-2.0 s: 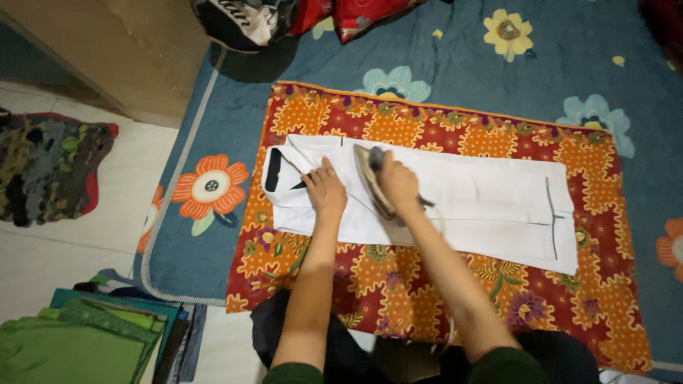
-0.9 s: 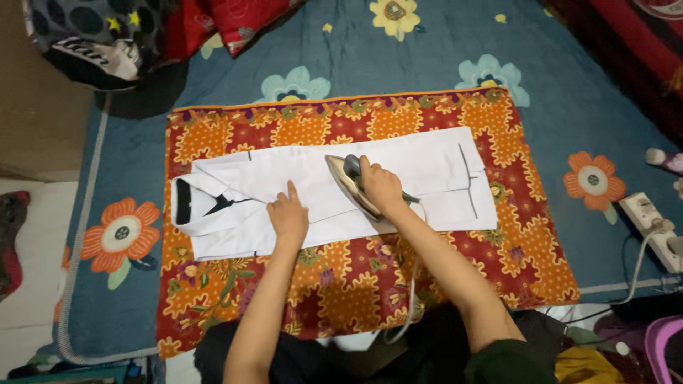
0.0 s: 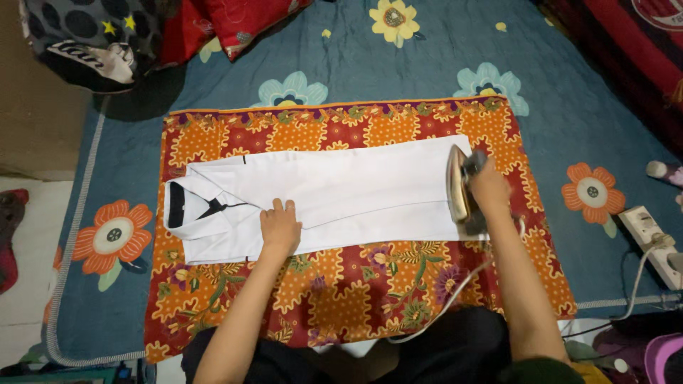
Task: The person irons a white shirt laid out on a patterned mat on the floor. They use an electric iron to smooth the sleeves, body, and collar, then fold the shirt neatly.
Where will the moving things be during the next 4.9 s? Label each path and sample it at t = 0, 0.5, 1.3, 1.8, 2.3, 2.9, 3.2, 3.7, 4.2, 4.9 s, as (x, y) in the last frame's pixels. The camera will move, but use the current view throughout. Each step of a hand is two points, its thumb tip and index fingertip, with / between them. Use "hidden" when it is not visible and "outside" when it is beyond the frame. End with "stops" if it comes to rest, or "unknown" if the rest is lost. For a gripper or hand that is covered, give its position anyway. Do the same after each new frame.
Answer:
electric iron: (465, 188) (427, 187) (365, 196) (349, 199) (283, 231) (260, 218) (284, 233) (296, 190) (313, 218) (329, 193)
left hand: (299, 225)/(288, 204) (303, 231)/(293, 219) (295, 231)/(284, 229) (268, 220)/(267, 218) (256, 221)/(257, 218) (256, 220)/(258, 217) (257, 219)/(259, 218) (271, 223)/(271, 220) (272, 223)/(272, 220) (296, 220)/(291, 212)
right hand: (477, 173)/(492, 164) (454, 164)/(461, 157) (381, 177)/(388, 165) (361, 175)/(372, 153) (318, 208)/(308, 196) (290, 194)/(292, 180) (314, 205)/(310, 187) (316, 165)/(323, 150) (333, 204)/(338, 187) (348, 172)/(353, 161)

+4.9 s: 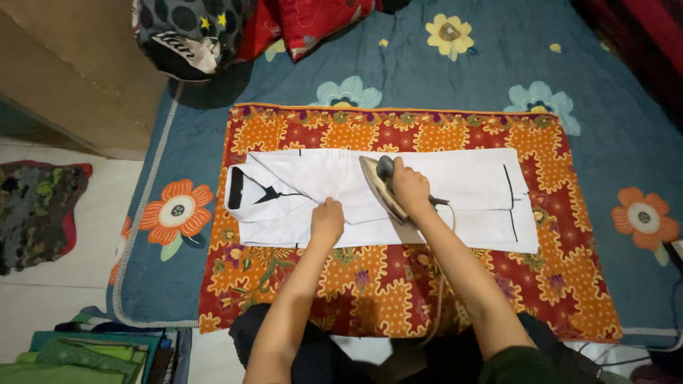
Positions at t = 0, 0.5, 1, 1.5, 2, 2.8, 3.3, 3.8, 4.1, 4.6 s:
electric iron: (386, 189) (461, 190) (453, 196) (514, 196) (524, 209) (586, 247) stops
white shirt with black trim: (379, 198) (379, 198) (379, 198) (379, 198) (379, 198) (379, 198) (382, 196) (396, 199) (430, 212) (420, 202)
left hand: (339, 216)/(336, 208) (336, 212)/(334, 206) (344, 213)/(345, 210) (359, 218)/(361, 211) (425, 252)/(432, 225) (467, 230)/(479, 213) (467, 212)/(480, 196) (500, 215)/(508, 200) (543, 261)/(552, 218) (439, 192)/(435, 180)
right hand: (396, 174)/(402, 164) (464, 178)/(481, 168) (460, 180)/(465, 174) (528, 180)/(536, 175) (527, 190)/(541, 187) (512, 239)/(509, 241) (472, 254)/(460, 254) (464, 197)/(464, 186) (497, 215)/(499, 204) (411, 200)/(419, 180)

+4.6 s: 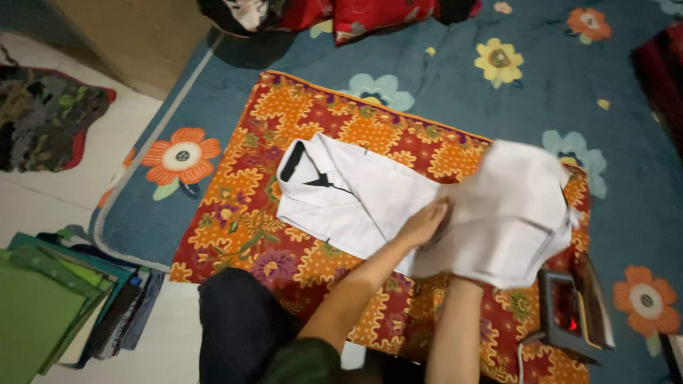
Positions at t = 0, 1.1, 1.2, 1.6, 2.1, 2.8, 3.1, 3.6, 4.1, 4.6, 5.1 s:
electric iron: (572, 311) (572, 311) (572, 311) (572, 311) (583, 302) (497, 237) (493, 249) (519, 233) (508, 295) (504, 220) (505, 277)
white shirt with black trim: (425, 213) (354, 196) (360, 195) (442, 231) stops
left hand: (446, 209)/(444, 197) (391, 246)/(405, 252) (394, 246)/(410, 250) (471, 293)/(485, 313) (413, 227)/(416, 202) (410, 220)/(414, 195) stops
right hand: (416, 209)/(429, 191) (416, 220)/(428, 199) (420, 218)/(430, 194) (510, 255)/(519, 237) (542, 280)/(546, 277) (505, 222)/(514, 219) (506, 236)/(519, 234) (532, 219)/(541, 221) (510, 293)/(533, 295) (520, 206)/(527, 205) (503, 272)/(516, 277)

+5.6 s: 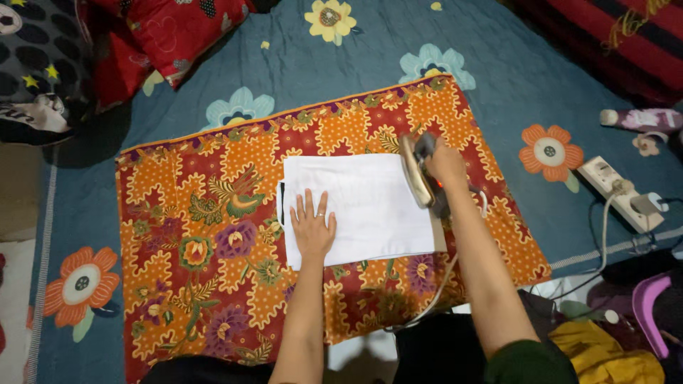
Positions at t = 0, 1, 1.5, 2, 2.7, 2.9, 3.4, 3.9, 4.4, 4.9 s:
electric iron: (424, 175) (335, 259) (422, 230) (327, 257) (369, 220) (349, 218) (314, 223) (322, 201) (304, 199) (306, 231)
left hand: (333, 214)/(325, 193) (317, 190)/(311, 189) (323, 194)/(324, 198) (334, 186)/(330, 203) (303, 254)/(296, 246) (306, 256)/(298, 248) (290, 238)/(288, 240) stops
right hand: (430, 159)/(441, 146) (317, 252)/(311, 249) (425, 221)/(428, 209) (310, 255)/(314, 254) (379, 212)/(375, 197) (353, 206)/(350, 195) (325, 207)/(319, 193) (326, 181)/(335, 166) (306, 178)/(316, 163) (313, 213)/(320, 191)

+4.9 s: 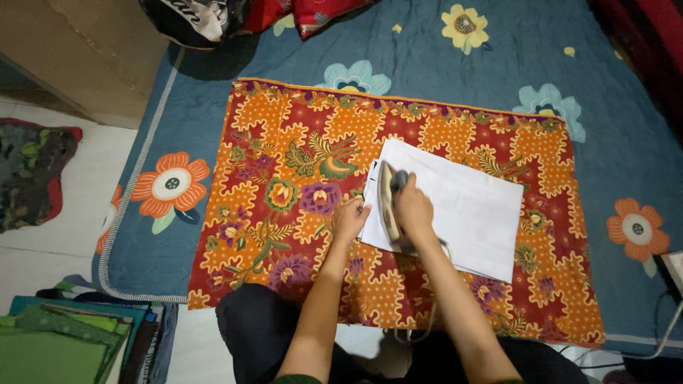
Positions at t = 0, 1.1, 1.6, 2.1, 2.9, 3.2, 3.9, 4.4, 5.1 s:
electric iron: (395, 205) (419, 186) (423, 192) (460, 181) (431, 197) (416, 168) (472, 191) (466, 200) (520, 194)
left hand: (370, 206)/(363, 210) (368, 204)/(362, 207) (377, 191)/(365, 186) (369, 191)/(361, 188) stops
right hand: (401, 191)/(414, 174) (430, 165)/(439, 148) (433, 173)/(444, 164) (467, 177)/(469, 160) (440, 185)/(443, 173) (422, 157)/(426, 143) (479, 182)/(486, 166) (480, 192)/(482, 177) (528, 177)/(545, 167)

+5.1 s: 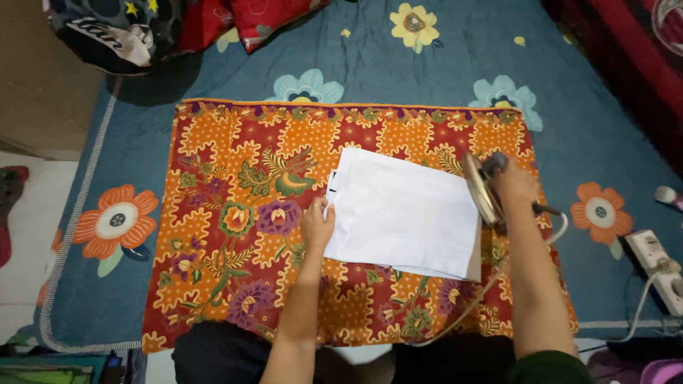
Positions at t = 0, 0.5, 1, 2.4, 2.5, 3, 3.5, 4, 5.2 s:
electric iron: (489, 190) (441, 213) (418, 215) (452, 280) (417, 264) (396, 270) (445, 244) (433, 277) (500, 238)
right hand: (495, 173)/(510, 160) (455, 212)/(460, 198) (425, 209)/(418, 206) (452, 272)/(452, 254) (415, 260)/(413, 242) (402, 267)/(392, 260) (451, 247)/(447, 231) (441, 280)/(429, 273) (503, 229)/(523, 216)

